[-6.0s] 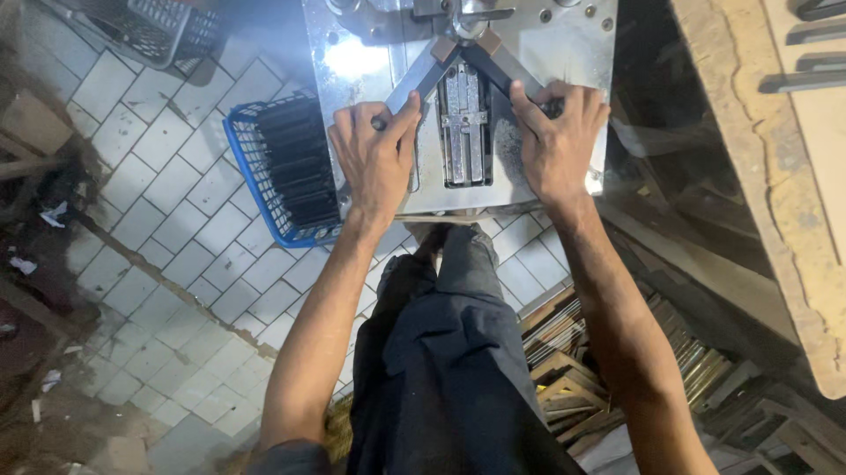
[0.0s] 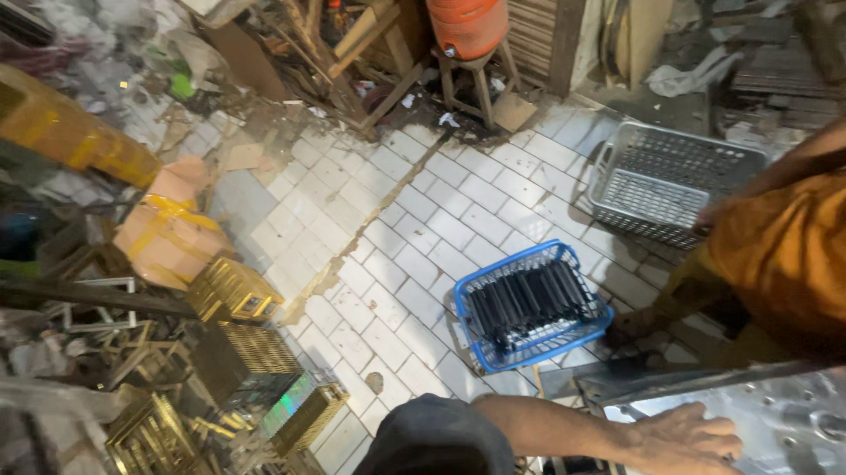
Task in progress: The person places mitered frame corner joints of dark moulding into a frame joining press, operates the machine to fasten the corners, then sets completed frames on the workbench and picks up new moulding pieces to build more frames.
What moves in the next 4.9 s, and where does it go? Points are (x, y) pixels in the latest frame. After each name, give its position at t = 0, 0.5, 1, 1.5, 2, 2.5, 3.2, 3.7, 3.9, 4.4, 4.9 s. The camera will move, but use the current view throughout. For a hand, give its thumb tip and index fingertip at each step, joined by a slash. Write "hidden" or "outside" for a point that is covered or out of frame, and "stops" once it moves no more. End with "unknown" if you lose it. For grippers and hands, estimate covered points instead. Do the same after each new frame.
left hand: outside outside outside outside outside outside outside outside outside outside (662, 474)/outside

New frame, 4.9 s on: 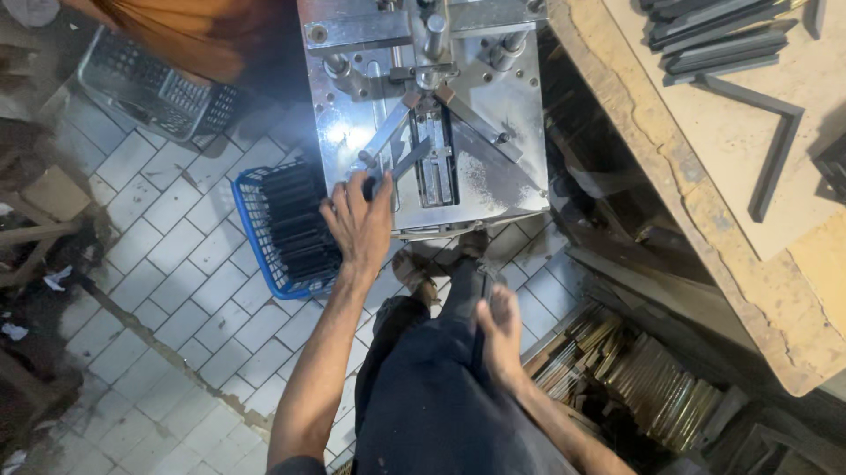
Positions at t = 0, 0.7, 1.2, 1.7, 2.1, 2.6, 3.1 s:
dark mitered moulding strip: (402, 165) (402, 133) stops
dark mitered moulding strip: (482, 323) (469, 152) (465, 140) (459, 139) (466, 145) (455, 125) (457, 129)
left hand: (385, 192)/(386, 174) (400, 159)/(399, 145) (398, 169)/(398, 151) (401, 170)/(396, 152) (402, 169)/(397, 153) (401, 155)/(397, 140) (401, 154)/(399, 140)
right hand: (481, 301)/(489, 288) (492, 180)/(480, 157) (486, 166)/(482, 150) (481, 164)/(469, 150) (482, 163)/(472, 150) (473, 151)/(469, 136) (470, 151)/(466, 131)

